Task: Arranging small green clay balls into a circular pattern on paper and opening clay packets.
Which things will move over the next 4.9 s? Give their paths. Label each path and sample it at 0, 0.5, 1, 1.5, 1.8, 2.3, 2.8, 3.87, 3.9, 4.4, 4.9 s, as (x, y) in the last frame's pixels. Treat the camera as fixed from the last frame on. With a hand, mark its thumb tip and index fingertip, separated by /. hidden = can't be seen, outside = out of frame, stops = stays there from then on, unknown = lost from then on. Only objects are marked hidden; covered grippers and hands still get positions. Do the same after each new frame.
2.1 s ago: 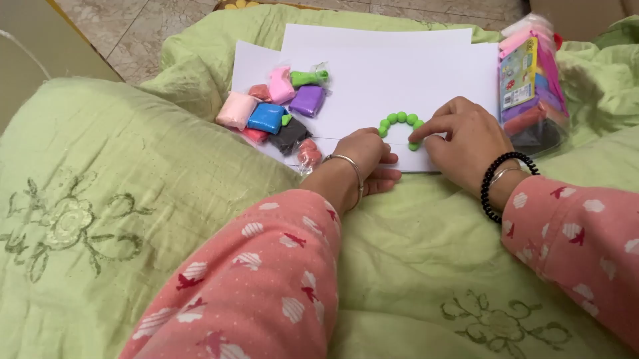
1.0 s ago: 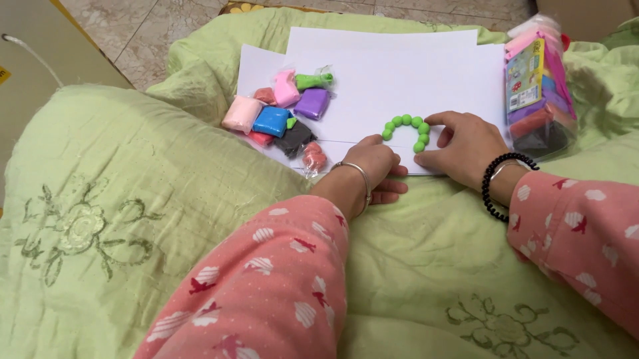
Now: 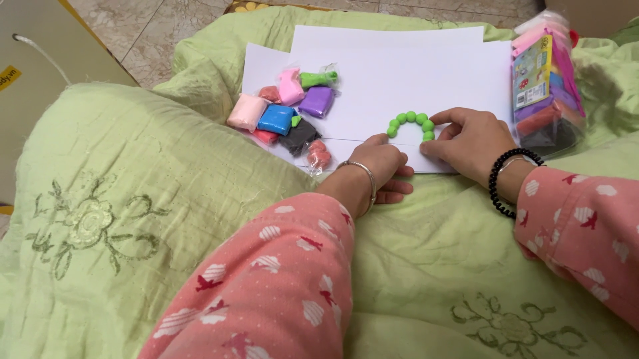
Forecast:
green clay packet: (318, 78) (318, 78) (318, 78) (318, 78) (318, 78) (318, 78) (318, 78) (318, 78) (318, 78) (325, 73) (332, 68)
small green clay scrap: (296, 121) (296, 121) (296, 121) hidden hidden hidden hidden (389, 108) (401, 113) hidden hidden
left hand: (399, 159)/(383, 143) (398, 158)/(381, 137) (352, 125)/(346, 113) (300, 126)/(299, 98) (290, 119)/(293, 101) (283, 121)/(300, 126) (274, 128)/(288, 114) (386, 123)/(385, 110) (399, 131)/(397, 116) (341, 91)/(343, 83) (330, 81)/(323, 82)
right hand: (425, 150)/(434, 124) (422, 152)/(435, 121) (417, 152)/(440, 109) (421, 139)/(443, 111) (426, 138)/(444, 112) (433, 138)/(443, 116) (436, 138)/(444, 117) (418, 133)/(419, 103) (414, 134)/(414, 102) (435, 120)/(431, 119) (430, 127)/(428, 129)

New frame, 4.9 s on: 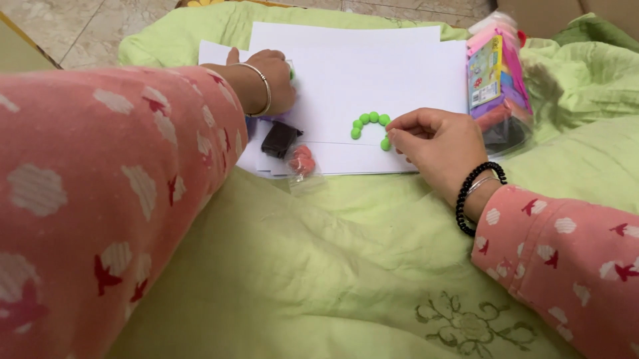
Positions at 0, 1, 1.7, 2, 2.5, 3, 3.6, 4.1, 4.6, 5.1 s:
green clay packet: (291, 73) (368, 111) (371, 135) (360, 141) (367, 128) (379, 136) (366, 145) (374, 137) (378, 131) (371, 140)
left hand: (289, 86)/(283, 86) (376, 123)/(348, 102) (358, 142)/(363, 126) (348, 132)/(336, 129) (384, 126)/(349, 113) (373, 150)/(369, 144) (358, 140)/(362, 138) (371, 127)/(368, 130) (372, 138)/(369, 134) (358, 151)/(357, 146)
right hand: (391, 133)/(389, 135) (380, 136)/(377, 133) (386, 135)/(391, 116) (381, 152)/(375, 136) (381, 137)/(389, 126) (389, 141)/(392, 129) (381, 149)/(374, 146) (385, 148)/(380, 149) (390, 147)/(384, 149) (385, 149)/(379, 149)

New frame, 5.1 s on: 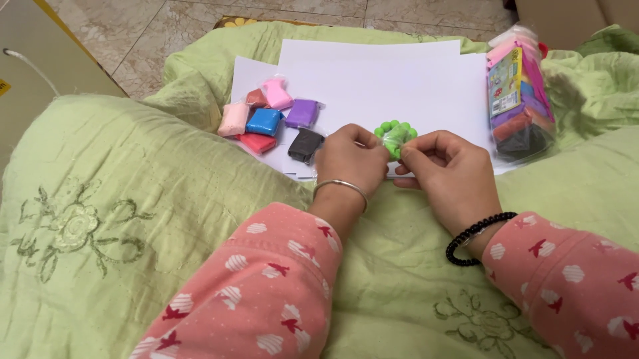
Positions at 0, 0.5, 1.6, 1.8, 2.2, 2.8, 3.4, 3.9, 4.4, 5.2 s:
green clay packet: (393, 144) (396, 142) (406, 140) (407, 139) (399, 136) (391, 147) (353, 100) (350, 115) stops
green clay ball: hidden hidden hidden hidden hidden (410, 146) (434, 133) (394, 153) (397, 161) (414, 149)
left hand: (380, 154)/(380, 150) (381, 149)/(382, 147) (389, 154)/(386, 165) (391, 152)/(387, 159) (382, 139)/(374, 143) (383, 145)/(384, 136) (346, 100)/(340, 87) (389, 136)/(387, 145) (391, 162)/(389, 165) (396, 162)/(389, 160)
right hand: (406, 152)/(400, 152) (405, 151)/(404, 155) (426, 149)/(414, 147) (426, 144)/(412, 143) (436, 135)/(420, 109) (407, 153)/(406, 144) (434, 137)/(435, 124) (392, 163)/(398, 142) (396, 170)/(393, 153) (409, 156)/(407, 148)

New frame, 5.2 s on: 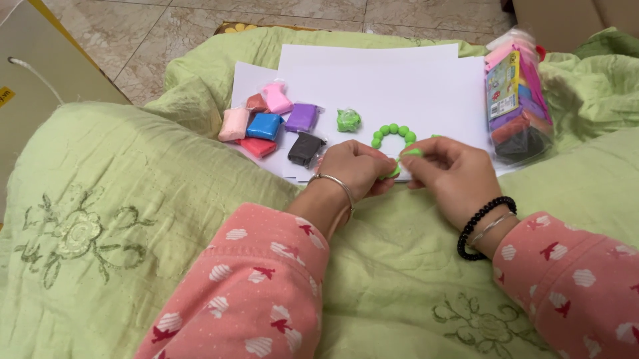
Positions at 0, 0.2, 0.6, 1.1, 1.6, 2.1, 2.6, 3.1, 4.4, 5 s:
green clay ball: (411, 153) (445, 133) (435, 143) (402, 149) (400, 151) (399, 147) (401, 147) (392, 153) (391, 156) hidden
green clay bit in plastic: (392, 173) (373, 164) (349, 149) (318, 129) stops
left hand: (394, 165)/(387, 164) (369, 163)/(367, 159) (339, 124)/(318, 108) (395, 142)/(403, 155) (399, 142)/(405, 156) (395, 139)/(412, 159) (399, 137)/(415, 163) (387, 137)/(396, 161) (360, 125)/(400, 160) (285, 112)/(342, 121)
right hand: (406, 159)/(404, 152) (433, 141)/(436, 132) (424, 152)/(424, 138) (399, 149)/(397, 136) (395, 159)/(394, 137) (404, 144)/(398, 135) (397, 155)/(394, 142) (387, 163)/(388, 144) (389, 164)/(379, 136) (341, 170)/(316, 140)

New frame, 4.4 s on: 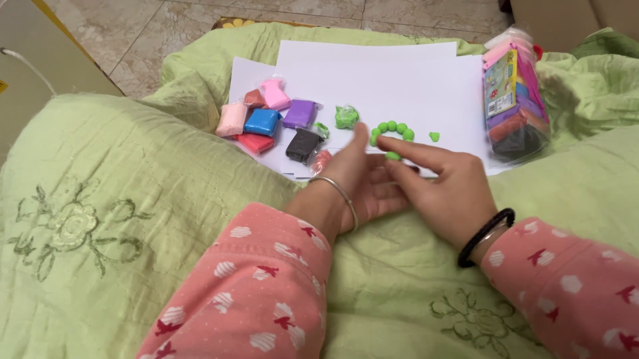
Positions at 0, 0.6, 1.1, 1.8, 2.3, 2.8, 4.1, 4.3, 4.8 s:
green clay ball: (392, 156) hidden hidden (340, 144) (345, 145) stops
left hand: (362, 124)/(400, 159) (286, 110)/(343, 119) (282, 109)/(339, 118) (276, 103)/(336, 106) (283, 102)/(340, 106) (286, 103)/(342, 109) (292, 103)/(351, 111) (286, 105)/(341, 109) (283, 104)/(338, 109)
right hand: (391, 163)/(381, 135) (344, 168)/(318, 138) (350, 166)/(317, 142) (357, 142)/(334, 126) (364, 149)/(338, 131) (369, 163)/(346, 128) (352, 167)/(322, 134) (371, 160)/(341, 136) (378, 157)/(345, 140)

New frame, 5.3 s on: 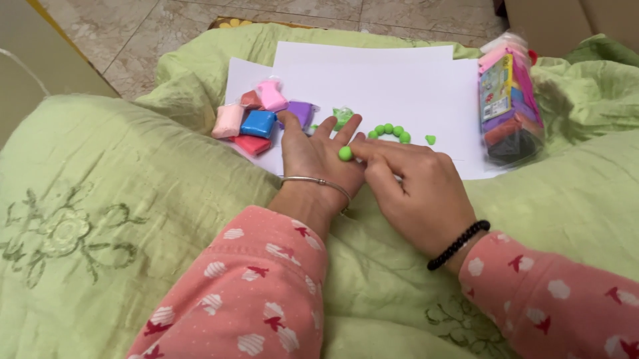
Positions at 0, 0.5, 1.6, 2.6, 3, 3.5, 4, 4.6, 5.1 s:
green clay ball: (345, 154) (343, 150) (343, 152) (359, 141) (410, 125) (408, 134) (407, 142) (404, 153) (398, 156)
left hand: (280, 107)/(334, 114) (278, 106)/(334, 112) (277, 105)/(336, 108) (329, 90)/(372, 118) (369, 125)/(378, 141) (349, 132)/(361, 140) (351, 133)/(362, 140) (347, 132)/(363, 140) (335, 132)/(352, 139)
right hand: (375, 160)/(349, 152) (373, 155)/(343, 149) (381, 153)/(347, 147) (359, 150)/(348, 132) (402, 131)/(402, 117) (407, 129)/(407, 123) (407, 126)/(397, 143) (405, 136)/(393, 155) (396, 143)/(388, 156)

